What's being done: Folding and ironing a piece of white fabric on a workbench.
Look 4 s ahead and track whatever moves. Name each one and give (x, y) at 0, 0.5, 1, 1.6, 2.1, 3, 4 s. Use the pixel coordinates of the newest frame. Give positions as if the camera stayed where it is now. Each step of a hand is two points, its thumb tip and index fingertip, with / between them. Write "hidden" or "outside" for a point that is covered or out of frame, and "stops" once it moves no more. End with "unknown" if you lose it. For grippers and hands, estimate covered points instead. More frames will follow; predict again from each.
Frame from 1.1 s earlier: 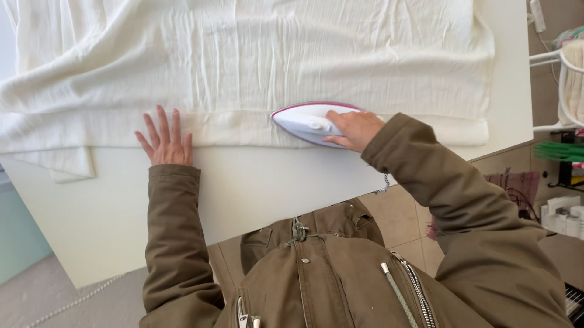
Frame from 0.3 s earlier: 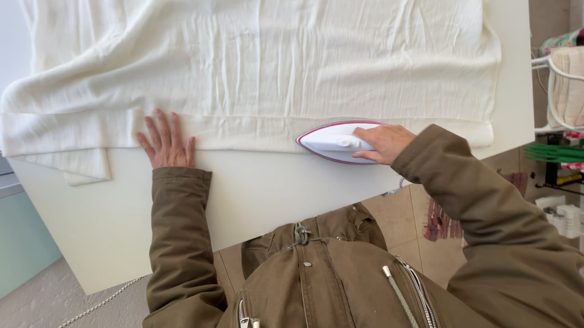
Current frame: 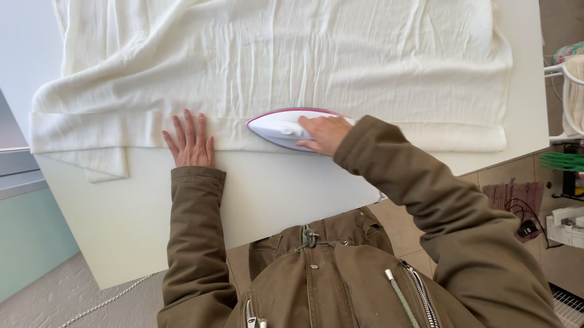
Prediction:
white and pink clothes iron: (297, 129) (285, 136) (297, 139) (274, 134) (273, 143) (360, 124) (364, 135)
left hand: (211, 136)/(199, 113) (205, 132)/(196, 109) (204, 132)/(193, 109) (203, 133)/(190, 110) (203, 133)/(190, 111) (254, 142)/(250, 118) (250, 141)/(245, 117)
right hand: (299, 144)/(308, 128) (287, 152)/(295, 137) (299, 153)/(307, 138) (273, 149)/(284, 136) (273, 154)/(284, 139) (365, 134)/(369, 117) (372, 153)/(374, 139)

